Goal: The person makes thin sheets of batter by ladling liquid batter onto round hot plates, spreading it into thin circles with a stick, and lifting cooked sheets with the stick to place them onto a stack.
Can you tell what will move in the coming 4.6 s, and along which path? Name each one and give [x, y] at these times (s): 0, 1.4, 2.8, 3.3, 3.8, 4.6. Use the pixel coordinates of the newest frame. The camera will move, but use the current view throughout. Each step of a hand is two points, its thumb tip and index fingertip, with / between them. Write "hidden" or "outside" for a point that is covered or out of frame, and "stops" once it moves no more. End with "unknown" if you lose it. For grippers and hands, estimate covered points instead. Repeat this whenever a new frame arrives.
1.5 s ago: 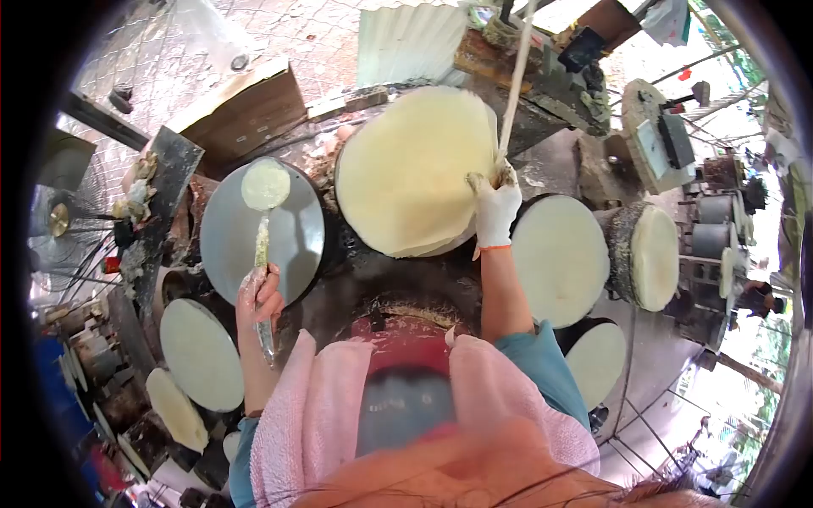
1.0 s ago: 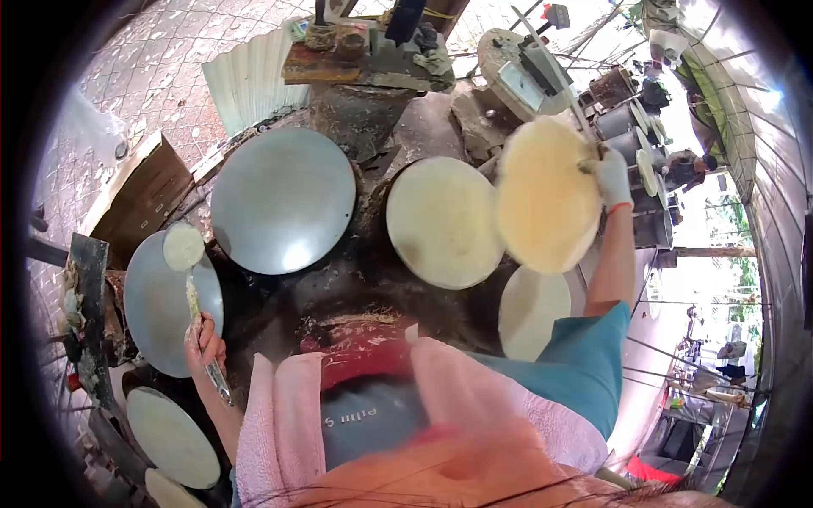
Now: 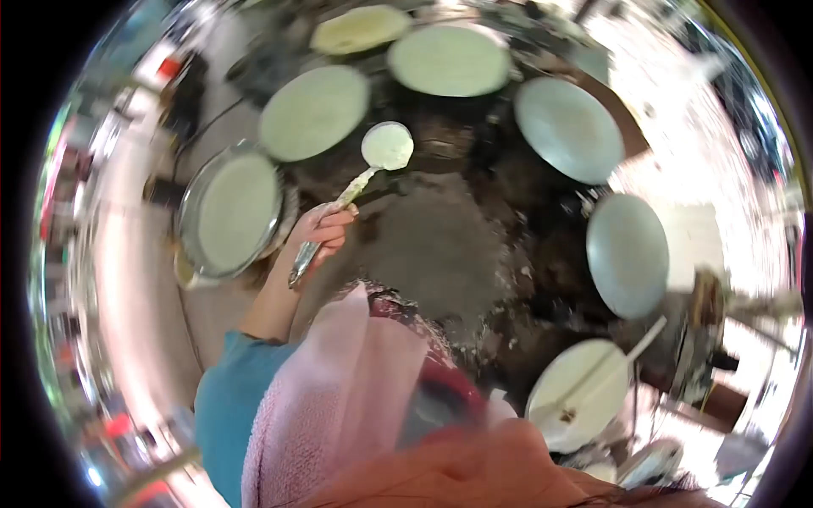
metal ladle: [356, 188] [223, 244] [591, 107] [593, 111] [559, 70] [535, 68]
long wooden spreading stick: [607, 364] [273, 261] [606, 222] [604, 174] [589, 138] [597, 135]
left hand: [336, 202]/[353, 212] [222, 247]/[225, 246] [586, 109]/[585, 122] [589, 124]/[584, 119] [551, 77]/[547, 78] [530, 83]/[524, 85]
right hand: [573, 398]/[582, 396] [307, 301]/[309, 290] [588, 249]/[593, 248] [587, 188]/[592, 191] [581, 144]/[576, 147] [601, 152]/[596, 155]

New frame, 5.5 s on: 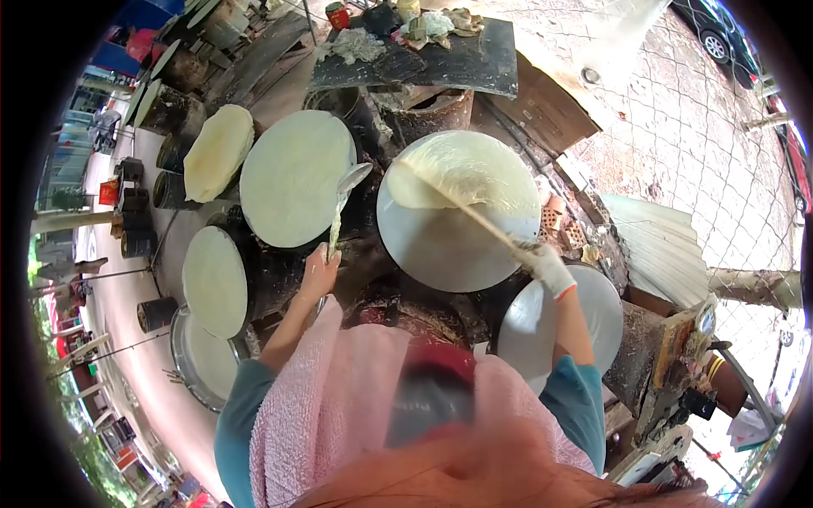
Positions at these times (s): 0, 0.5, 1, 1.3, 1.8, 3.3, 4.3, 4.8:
metal ladle: [337, 222] [367, 195] [373, 262] [314, 197] [286, 216] [344, 259] [409, 223] [445, 218]
long wooden spreading stick: [476, 216] [490, 197] [463, 274] [379, 220] [396, 247] [510, 289] [444, 280] [418, 270]
left hand: [338, 253]/[332, 254] [360, 221]/[349, 220] [345, 284]/[341, 281] [299, 236]/[300, 232] [279, 250]/[278, 248] [343, 294]/[341, 299] [411, 236]/[408, 241] [428, 234]/[426, 247]
right hand: [514, 250]/[511, 239] [524, 242]/[524, 233] [478, 317]/[474, 307] [366, 249]/[360, 253] [384, 276]/[390, 280] [476, 323]/[482, 313] [414, 310]/[419, 304] [414, 306]/[420, 297]

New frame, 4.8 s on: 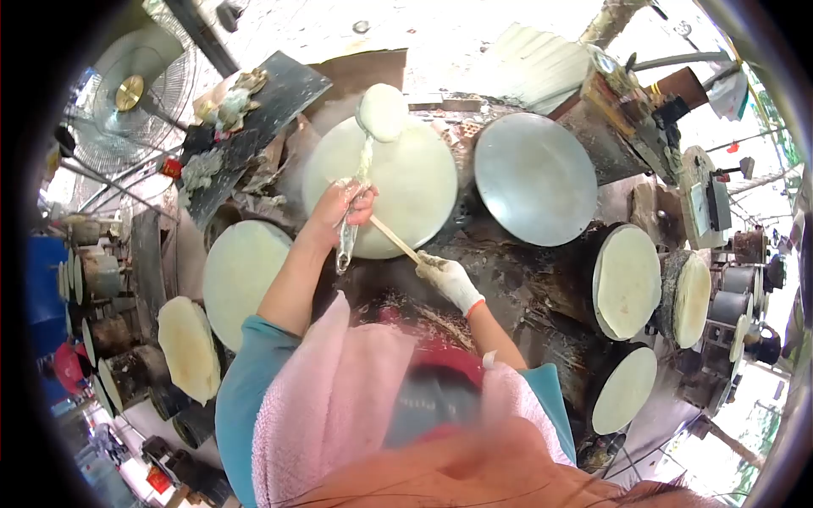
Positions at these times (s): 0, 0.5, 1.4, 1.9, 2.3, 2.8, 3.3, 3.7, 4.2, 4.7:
metal ladle: [365, 163] [581, 164] [460, 151] [476, 167] [481, 185] [469, 186] [484, 195] [499, 225] [417, 198] [443, 212]
long wooden spreading stick: [396, 240] [593, 206] [585, 199] [587, 192] [582, 182] [571, 185] [562, 191] [571, 213] [526, 227] [565, 217]
left hand: [366, 183]/[375, 194] [581, 176]/[580, 183] [463, 182]/[457, 188] [487, 197]/[483, 205] [494, 214]/[492, 223] [481, 209]/[471, 216] [479, 222]/[471, 223] [484, 251]/[473, 246] [416, 237]/[412, 233] [446, 251]/[442, 252]
right hand: [422, 265]/[419, 257] [585, 248]/[592, 239] [589, 224]/[586, 221] [593, 212]/[588, 210] [595, 198]/[588, 197] [596, 204]/[586, 201] [594, 208]/[584, 209] [569, 247]/[564, 250] [519, 234]/[508, 241] [559, 246]/[550, 253]

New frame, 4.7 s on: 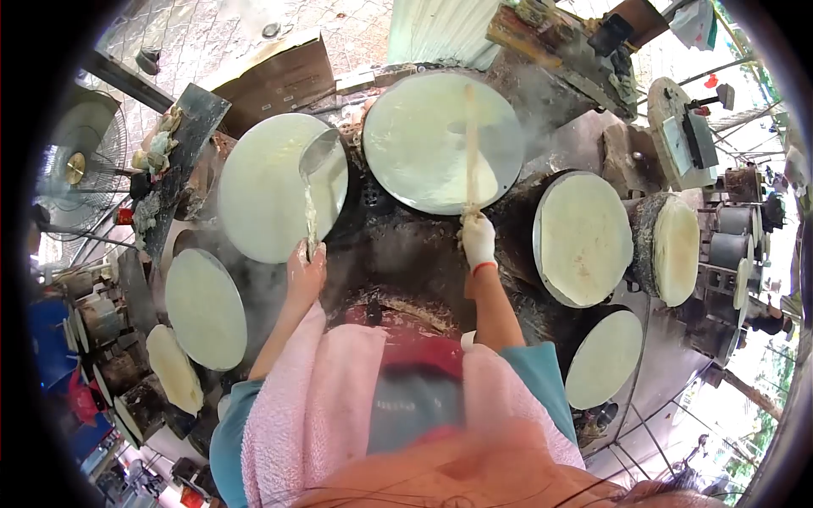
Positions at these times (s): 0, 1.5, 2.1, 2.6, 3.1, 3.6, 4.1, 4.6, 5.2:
metal ladle: [310, 210] [396, 195] [439, 122] [406, 170] [423, 146] [540, 218] [524, 173] [502, 252] [411, 446]
long wooden spreading stick: [471, 178] [526, 183] [505, 210] [442, 221] [515, 243] [624, 296] [747, 274] [678, 235] [523, 356]
thin round cooked sheet with brown marks: [584, 239] [584, 239] [584, 239] [584, 239] [584, 239] [583, 241] [671, 270] [686, 256] [676, 257]
left hand: [320, 248]/[318, 249] [409, 236]/[406, 244] [441, 137]/[436, 144] [414, 182]/[413, 186] [393, 154]/[414, 164] [510, 227]/[529, 240] [507, 184]/[517, 198] [487, 273]/[502, 278] [413, 458]/[427, 461]
right hand: [468, 212]/[461, 222] [525, 219]/[520, 215] [514, 240]/[513, 231] [440, 242]/[437, 237] [509, 273]/[506, 264] [606, 291]/[616, 292] [714, 293]/[718, 288] [689, 260]/[692, 253] [655, 272]/[658, 269]

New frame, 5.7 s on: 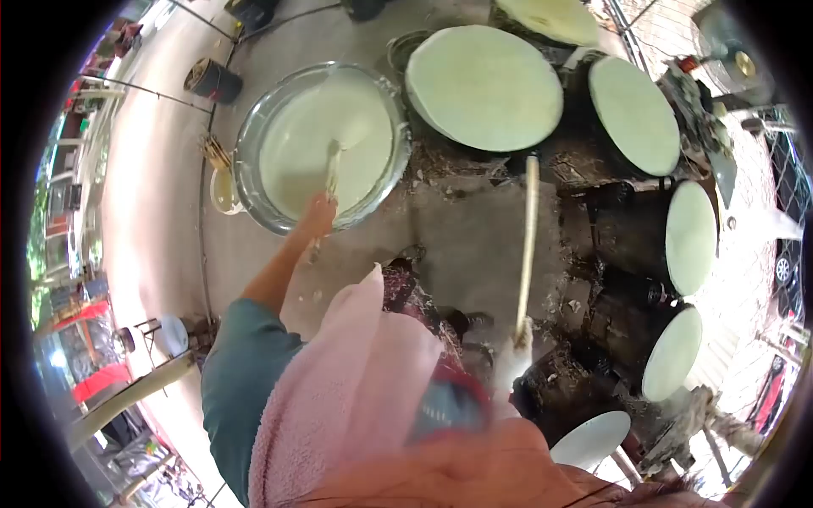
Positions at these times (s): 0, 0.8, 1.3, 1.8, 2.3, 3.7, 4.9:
metal ladle: [332, 175] [334, 230] [228, 224] [419, 212] [587, 455] [628, 452] [658, 439]
long wooden spreading stick: [527, 260] [379, 275] [444, 312] [547, 342] [502, 459] [568, 471] [574, 480]
left hand: [337, 199]/[338, 204] [333, 235]/[336, 246] [222, 234]/[240, 246] [398, 226]/[396, 250] [588, 446]/[574, 452] [625, 447]/[628, 443] [650, 440]/[646, 437]
right hand: [511, 334]/[528, 322] [394, 330]/[398, 320] [415, 383]/[430, 366] [487, 382]/[502, 377] [463, 451]/[467, 451] [560, 467]/[556, 468] [557, 483]/[557, 479]

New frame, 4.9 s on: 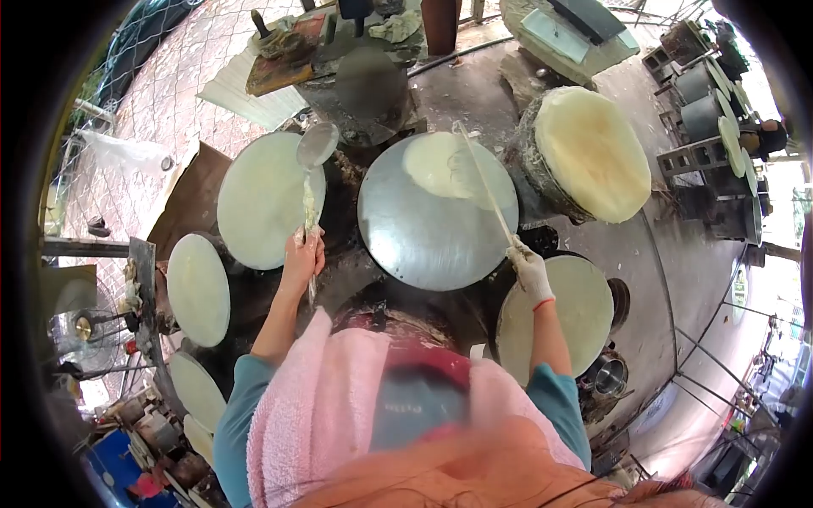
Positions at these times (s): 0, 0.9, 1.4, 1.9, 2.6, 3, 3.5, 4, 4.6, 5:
metal ladle: [309, 203] [310, 239] [325, 218] [346, 256] [258, 240] [265, 266] [304, 292] [317, 287] [348, 293] [376, 246]
long wooden spreading stick: [493, 203] [457, 214] [443, 229] [442, 253] [386, 259] [417, 275] [471, 264] [495, 209] [482, 280] [491, 284]
left hand: [318, 229]/[323, 236] [319, 259]/[319, 270] [329, 242]/[322, 246] [329, 288]/[324, 286] [257, 270]/[258, 265] [269, 295]/[269, 294] [310, 326]/[310, 325] [321, 318]/[320, 326] [351, 320]/[348, 329] [376, 269]/[371, 278]
right hand: [505, 250]/[504, 238] [492, 248]/[486, 240] [494, 259]/[489, 250] [490, 281]/[484, 273] [378, 275]/[378, 282] [411, 305]/[418, 308] [473, 294]/[479, 296] [501, 245]/[524, 238] [474, 325]/[472, 317] [489, 319]/[488, 309]

